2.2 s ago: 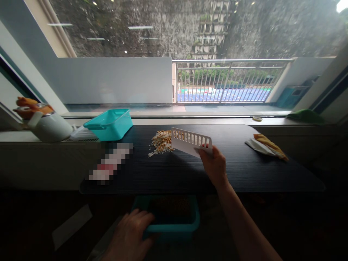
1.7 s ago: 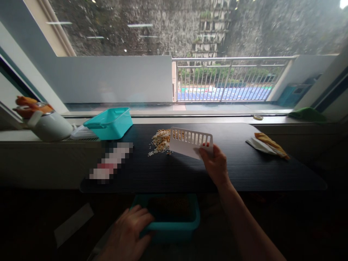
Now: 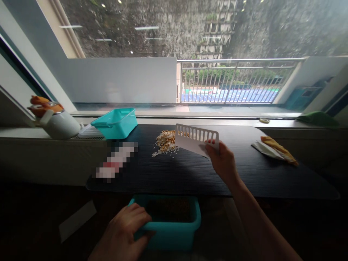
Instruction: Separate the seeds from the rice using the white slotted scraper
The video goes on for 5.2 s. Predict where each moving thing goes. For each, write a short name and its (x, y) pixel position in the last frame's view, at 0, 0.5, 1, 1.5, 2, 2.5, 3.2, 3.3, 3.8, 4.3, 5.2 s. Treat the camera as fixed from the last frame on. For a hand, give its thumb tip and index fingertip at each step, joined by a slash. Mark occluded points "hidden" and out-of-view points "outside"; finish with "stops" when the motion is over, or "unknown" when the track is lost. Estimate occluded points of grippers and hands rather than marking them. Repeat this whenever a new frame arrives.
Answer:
white slotted scraper: (196, 140) (192, 139) (194, 141) (192, 141) (192, 146) (195, 146) (186, 173) (190, 159) (177, 140) (190, 145) (186, 143)
teal plastic bin with seeds: (166, 222) (165, 221) (165, 220) (165, 221) (164, 221) (164, 219) (161, 221) (161, 221) (161, 220) (162, 220) (158, 220)
left hand: (147, 229)/(149, 235) (145, 228)/(149, 235) (145, 228)/(149, 234) (146, 227)/(148, 234) (144, 227)/(146, 233) (146, 226)/(147, 232) (145, 225)/(144, 230) (146, 225)/(145, 229) (142, 226)/(145, 231) (144, 224)/(145, 230) (139, 223)/(141, 229)
right hand: (207, 146)/(206, 144) (201, 143)/(200, 140) (204, 144)/(203, 143) (203, 143)/(202, 142) (202, 148)/(202, 145) (205, 150)/(205, 148) (203, 171)/(201, 168) (205, 161)/(203, 159) (189, 143)/(187, 140) (201, 148)/(200, 146) (197, 146)/(196, 144)

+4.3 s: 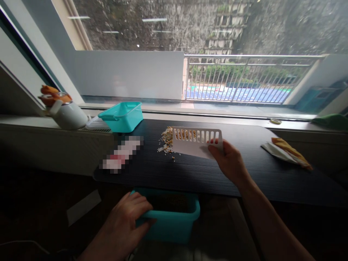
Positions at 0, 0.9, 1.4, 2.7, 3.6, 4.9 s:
white slotted scraper: (197, 142) (192, 139) (191, 145) (183, 140) (185, 141) (194, 148)
teal plastic bin with seeds: (166, 214) (162, 214) (156, 213) (152, 213) (152, 213) (156, 213)
left hand: (148, 217)/(149, 223) (144, 216)/(145, 222) (138, 215)/(141, 218) (134, 214)/(137, 217) (133, 214)/(137, 218) (138, 215)/(140, 218)
right hand: (208, 146)/(207, 143) (204, 143)/(202, 141) (204, 149)/(202, 147) (194, 143)/(192, 141) (196, 143)/(195, 141) (205, 157)/(202, 153)

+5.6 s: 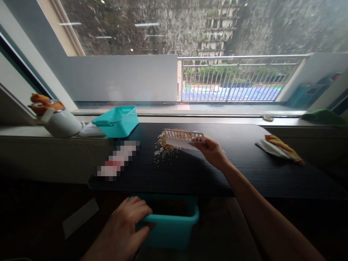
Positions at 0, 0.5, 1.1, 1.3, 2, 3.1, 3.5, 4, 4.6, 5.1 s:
white slotted scraper: (184, 139) (192, 140) (194, 142) (191, 139) (191, 142) (190, 143) (191, 148) (187, 146) (188, 178) (194, 153)
right hand: (194, 143)/(192, 142) (202, 145)/(199, 142) (204, 142)/(204, 140) (203, 140)/(203, 139) (202, 141)/(202, 140) (201, 142)/(202, 141) (203, 149)/(203, 147) (200, 148)/(200, 148) (203, 180)/(199, 176) (203, 160)/(201, 158)

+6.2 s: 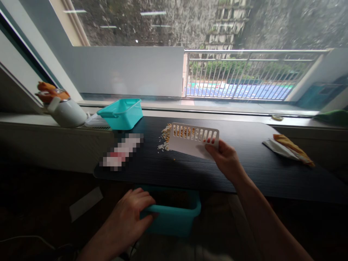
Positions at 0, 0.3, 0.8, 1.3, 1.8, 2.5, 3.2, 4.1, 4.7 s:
white slotted scraper: (194, 141) (189, 139) (189, 146) (197, 151) (192, 137) (192, 138) (183, 162) (189, 139) (192, 170)
teal plastic bin with seeds: (167, 210) (167, 211) (167, 210) (168, 210) (167, 211) (167, 210) (157, 213) (162, 210) (163, 210)
left hand: (147, 212)/(152, 217) (148, 212)/(152, 216) (148, 213)/(152, 217) (149, 212)/(154, 216) (146, 214)/(151, 218) (146, 213)/(152, 218) (136, 214)/(140, 218) (139, 215)/(145, 218) (145, 212)/(148, 214)
right hand: (205, 144)/(202, 142) (202, 142)/(199, 140) (201, 148)/(198, 147) (211, 155)/(208, 152) (203, 138)/(201, 136) (204, 139)/(203, 137) (200, 166)/(196, 165) (200, 141)/(198, 139) (210, 171)/(205, 168)

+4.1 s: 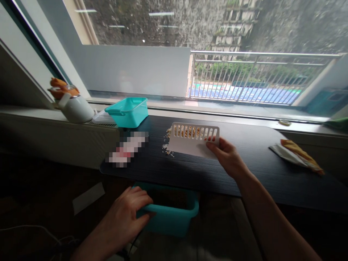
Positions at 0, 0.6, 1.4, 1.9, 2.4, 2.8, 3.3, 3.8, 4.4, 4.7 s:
white slotted scraper: (194, 140) (197, 171) (212, 142) (211, 137) (219, 142) (201, 162) (200, 131) (196, 132) (195, 136) (195, 137)
left hand: (143, 213)/(148, 216) (148, 210)/(151, 213) (147, 211)/(153, 215) (149, 213)/(157, 212) (147, 217)/(157, 214) (150, 218)/(157, 219) (149, 218)/(156, 219) (148, 220)/(156, 221) stops
right hand: (206, 143)/(204, 140) (215, 173)/(210, 170) (218, 147)/(217, 146) (220, 143)/(218, 139) (229, 149)/(227, 146) (216, 168)/(211, 166) (211, 136)/(210, 133) (206, 135)/(205, 134) (207, 138)/(206, 138) (207, 139)/(206, 141)

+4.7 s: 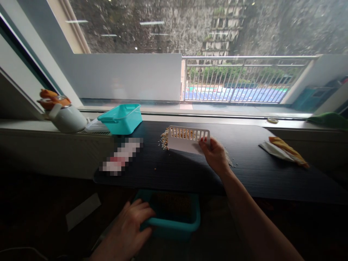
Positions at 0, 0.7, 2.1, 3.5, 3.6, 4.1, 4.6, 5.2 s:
white slotted scraper: (189, 140) (173, 158) (186, 137) (154, 149) (154, 156) (177, 135) (192, 136) (191, 136)
teal plastic bin with seeds: (167, 215) (161, 214) (164, 215) (146, 216) (136, 216) (145, 216) (167, 215) (168, 215)
left hand: (145, 226)/(154, 229) (139, 223)/(145, 228) (141, 224)/(149, 227) (117, 227)/(126, 231) (109, 229)/(117, 234) (122, 226)/(128, 231) (144, 224)/(152, 226) (145, 223)/(153, 226)
right hand: (200, 141)/(199, 143) (190, 155)/(187, 154) (196, 139)/(195, 139) (168, 149)/(167, 151) (169, 153)/(167, 154) (189, 137)/(187, 137) (203, 136)/(201, 136) (202, 137)/(200, 137)

